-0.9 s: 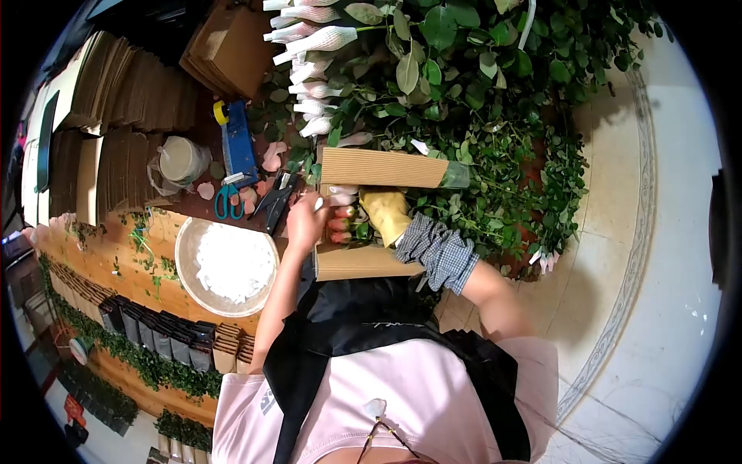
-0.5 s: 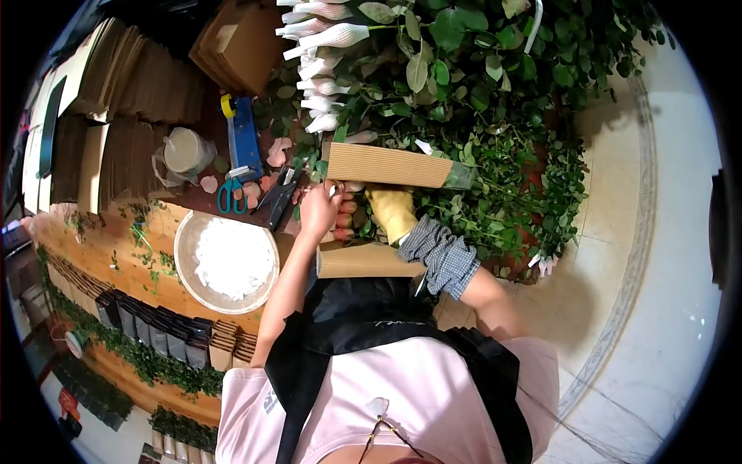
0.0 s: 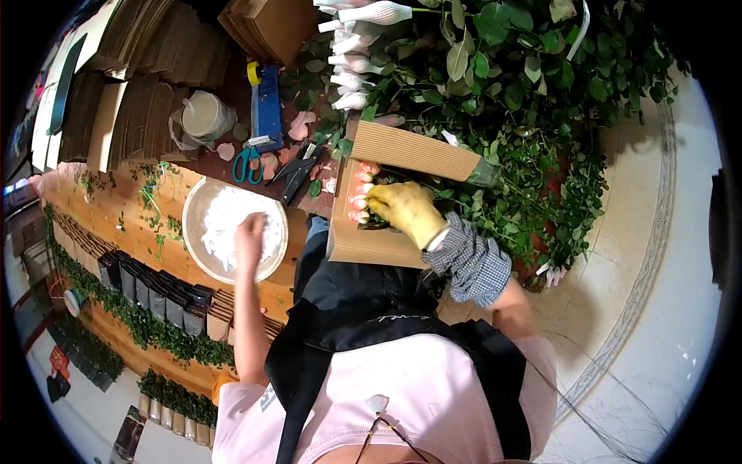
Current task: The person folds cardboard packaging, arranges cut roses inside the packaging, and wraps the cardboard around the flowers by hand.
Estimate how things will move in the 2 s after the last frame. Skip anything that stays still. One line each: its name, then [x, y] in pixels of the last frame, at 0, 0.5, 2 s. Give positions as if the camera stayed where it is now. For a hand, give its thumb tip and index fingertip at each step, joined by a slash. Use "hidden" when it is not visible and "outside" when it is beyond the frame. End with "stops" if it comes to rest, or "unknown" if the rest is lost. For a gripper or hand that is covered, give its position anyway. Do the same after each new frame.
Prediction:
left hand: [265, 218]/[261, 217] [334, 203]/[339, 203] [381, 216]/[371, 208]
right hand: [373, 204]/[377, 198] [366, 217]/[376, 208] [369, 193]/[377, 181]

